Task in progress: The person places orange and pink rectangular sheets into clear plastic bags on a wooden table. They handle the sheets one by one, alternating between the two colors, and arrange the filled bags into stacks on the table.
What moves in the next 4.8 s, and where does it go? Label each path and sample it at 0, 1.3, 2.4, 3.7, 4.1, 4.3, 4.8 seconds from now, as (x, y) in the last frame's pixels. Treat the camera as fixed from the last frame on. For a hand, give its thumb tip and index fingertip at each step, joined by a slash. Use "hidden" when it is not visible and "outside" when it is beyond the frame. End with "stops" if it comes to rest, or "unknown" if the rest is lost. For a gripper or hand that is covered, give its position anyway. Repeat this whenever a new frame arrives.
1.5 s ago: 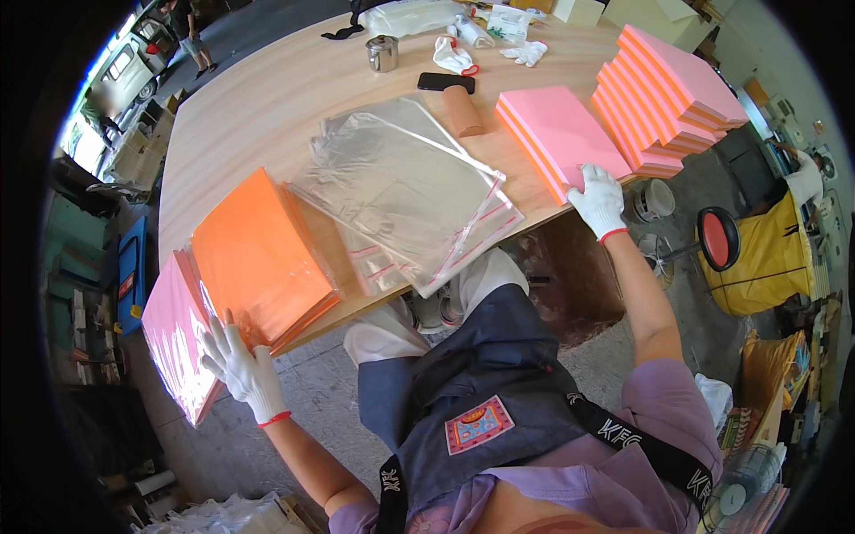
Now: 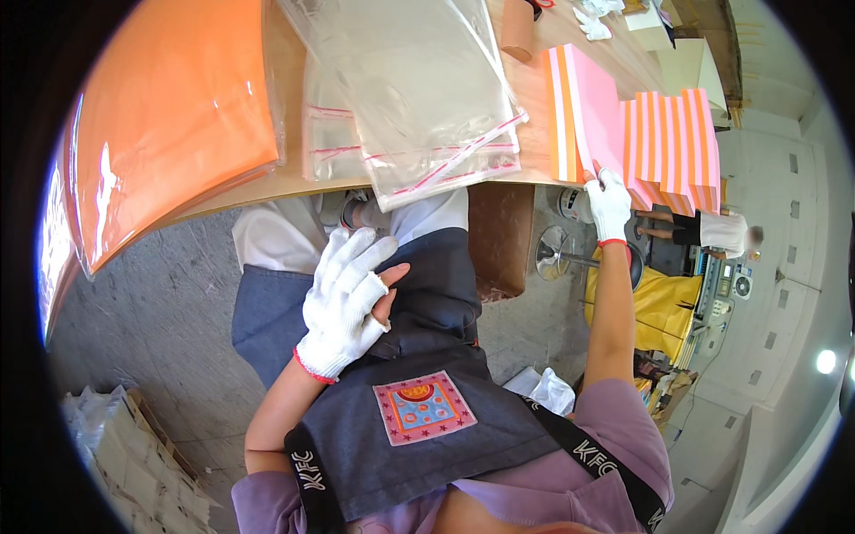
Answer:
pink sheet bundle: (597, 109) (602, 128) (608, 132) (600, 112) (538, 177) (515, 221) (497, 228)
clear plastic bag: (414, 87) (414, 87) (414, 87) (414, 87) (405, 18) (409, 18) (424, 40)
left hand: (385, 289)/(396, 271) (555, 177)/(577, 163) (547, 159)/(574, 140) (390, 151)/(389, 119) (377, 138)/(377, 111) (373, 124)/(369, 106) (339, 122)/(356, 97)
right hand: (586, 177)/(596, 172) (574, 183)/(583, 165) (572, 173)/(580, 166) (612, 157)/(605, 145) (599, 219)/(585, 199) (582, 243)/(562, 221) (553, 238)/(533, 229)

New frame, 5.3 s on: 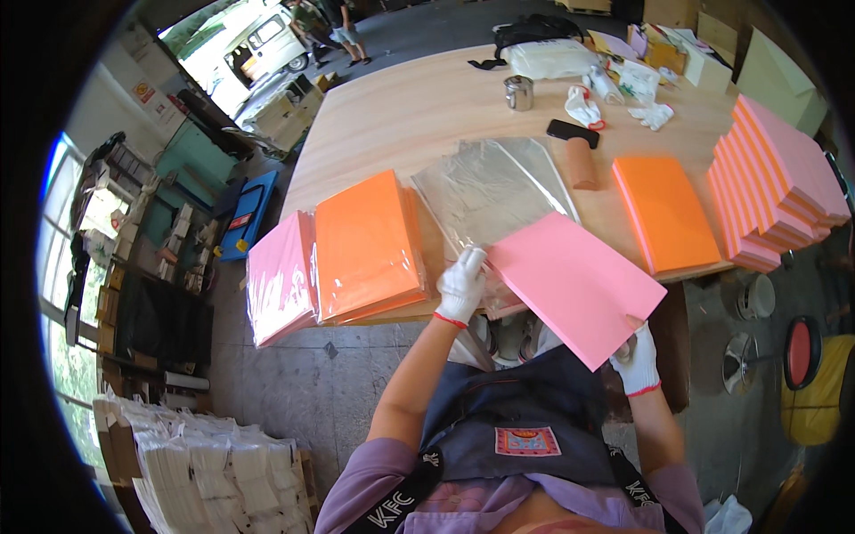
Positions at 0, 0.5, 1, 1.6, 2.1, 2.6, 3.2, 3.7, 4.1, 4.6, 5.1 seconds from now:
pink sheet bundle: (574, 284) (554, 269) (549, 283) (539, 263) (528, 235) (523, 233) (521, 233) (520, 243) (520, 243) (520, 243) (525, 267)
clear plastic bag: (494, 200) (496, 219) (516, 244) (532, 251) (524, 241) (520, 247) (520, 249) (522, 252) (515, 254) (520, 253) (524, 268)
left hand: (476, 270)/(484, 259) (501, 272)/(502, 264) (514, 331)/(519, 326) (512, 345)/(517, 348) (500, 337)/(501, 340) (486, 340)/(489, 346) (487, 342)/(490, 346) (478, 343)/(486, 348) (474, 348)/(477, 354) (482, 333)/(492, 322) (460, 334)/(466, 340)
right hand: (628, 316)/(620, 315) (602, 307)/(597, 302) (575, 334)/(575, 329) (555, 324)/(548, 320) (534, 333)/(526, 327) (519, 309)/(507, 289) (497, 307)/(492, 299) (490, 349)/(497, 343) (662, 296)/(660, 308) (607, 321)/(607, 296) (580, 321)/(584, 320)

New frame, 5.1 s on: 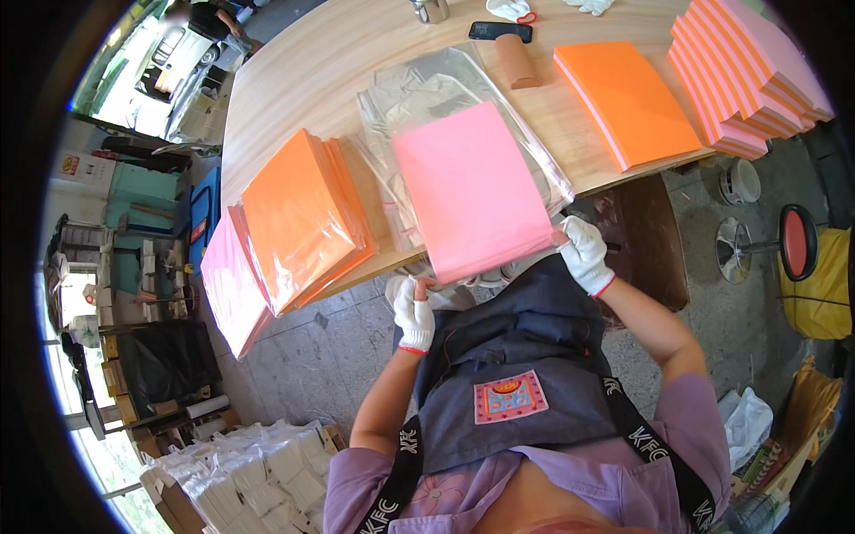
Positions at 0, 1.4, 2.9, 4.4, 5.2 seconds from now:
pink sheet bundle: (472, 190) (326, 196) (243, 271) (230, 286) (230, 286)
clear plastic bag: (472, 190) (331, 193) (242, 272) (230, 286) (230, 286)
left hand: (421, 280)/(430, 284) (288, 281)/(291, 301) (237, 338)/(235, 333) (482, 217)/(470, 190) (481, 219)/(471, 193)
right hand: (551, 234)/(555, 233) (408, 207)/(399, 186) (347, 261)/(323, 217) (643, 158)/(654, 143) (647, 157)/(656, 143)

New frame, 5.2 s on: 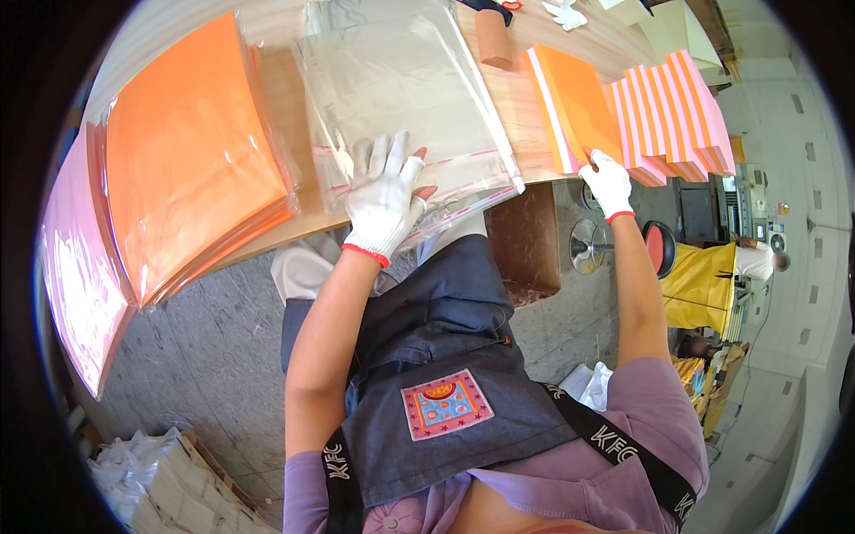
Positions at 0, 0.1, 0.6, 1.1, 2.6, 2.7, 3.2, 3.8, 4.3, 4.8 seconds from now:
orange sheet bundle: (581, 107) (582, 107) (592, 108) (620, 124) (540, 247) (524, 246) (518, 196) (498, 167) (462, 162) (440, 111)
clear plastic bag: (407, 113) (407, 113) (407, 113) (407, 113) (413, 69) (408, 71) (396, 61) (383, 95) (423, 130) (420, 117)
left hand: (424, 189)/(421, 157) (425, 189)/(421, 156) (539, 192)/(532, 140) (566, 129)/(553, 140) (343, 154)/(348, 132) (337, 161)/(343, 136) (352, 156)/(367, 137) (380, 182)/(382, 176) (400, 236)/(403, 239) (399, 243)/(402, 247)
right hand: (583, 167)/(591, 158) (587, 167)/(595, 155) (586, 163)/(593, 152) (586, 160)/(596, 151) (578, 238)/(555, 219) (567, 237)/(544, 218) (557, 228)/(541, 209) (518, 203)/(510, 193) (461, 218)/(451, 217) (442, 177)/(437, 170)

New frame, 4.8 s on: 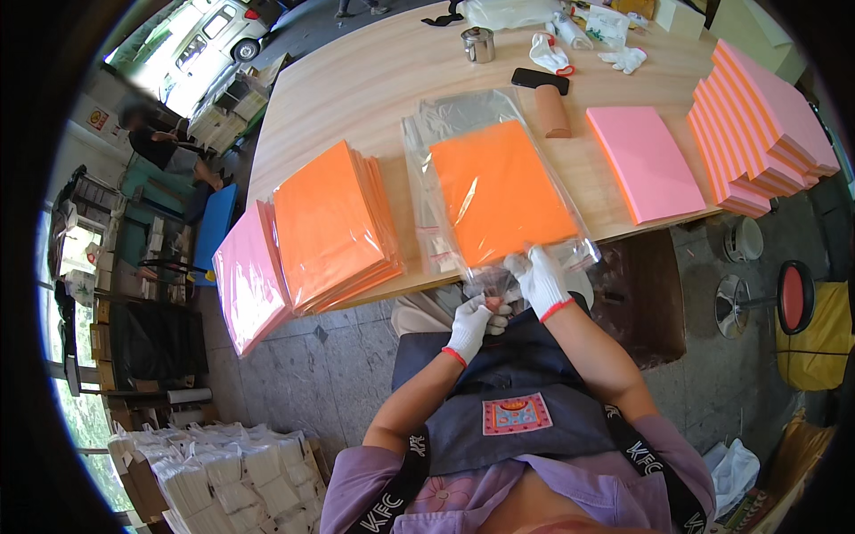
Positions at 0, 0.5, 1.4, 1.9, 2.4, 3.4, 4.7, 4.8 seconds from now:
orange sheet bundle: (500, 192) (493, 182) (492, 194) (492, 194) (492, 194) (500, 233) (315, 220) (324, 219)
clear plastic bag: (500, 198) (495, 193) (492, 201) (497, 210) (492, 208) (499, 234) (316, 220) (324, 218)
left hand: (496, 299)/(500, 303) (465, 285)/(468, 291) (452, 299)/(461, 301) (437, 308)/(437, 297) (448, 305)/(461, 290) (443, 292)/(448, 290) (305, 285)/(291, 267) (306, 285)/(293, 267)
right hand: (527, 244)/(525, 239) (525, 249)/(519, 253) (467, 308)/(473, 299) (668, 319)/(673, 320) (563, 267)/(553, 259) (524, 314)/(525, 291) (434, 236)/(436, 221) (468, 228)/(467, 212)

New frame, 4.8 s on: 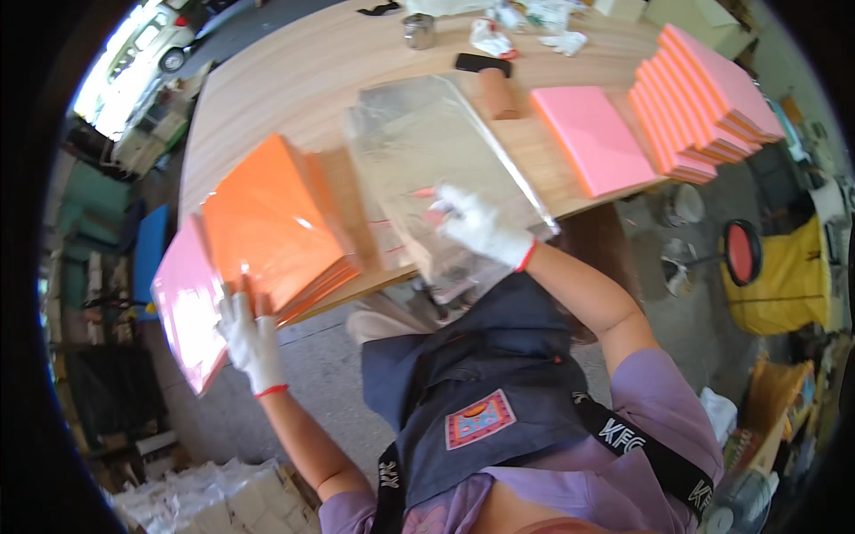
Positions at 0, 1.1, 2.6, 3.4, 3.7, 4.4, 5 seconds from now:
pink sheet bundle: (594, 138) (602, 135) (604, 138) (603, 138) (605, 137) (596, 141) (604, 170)
left hand: (257, 299)/(240, 279) (463, 341)/(466, 324) (575, 193)/(591, 178) (585, 195)/(592, 178) (584, 188)/(591, 176) (543, 255)/(537, 212) (428, 230)/(425, 213)
right hand: (433, 217)/(430, 200) (609, 200)/(619, 179) (607, 198)/(610, 185) (603, 199)/(607, 184) (608, 195)/(612, 179) (635, 174)/(624, 171) (680, 201)/(665, 189)

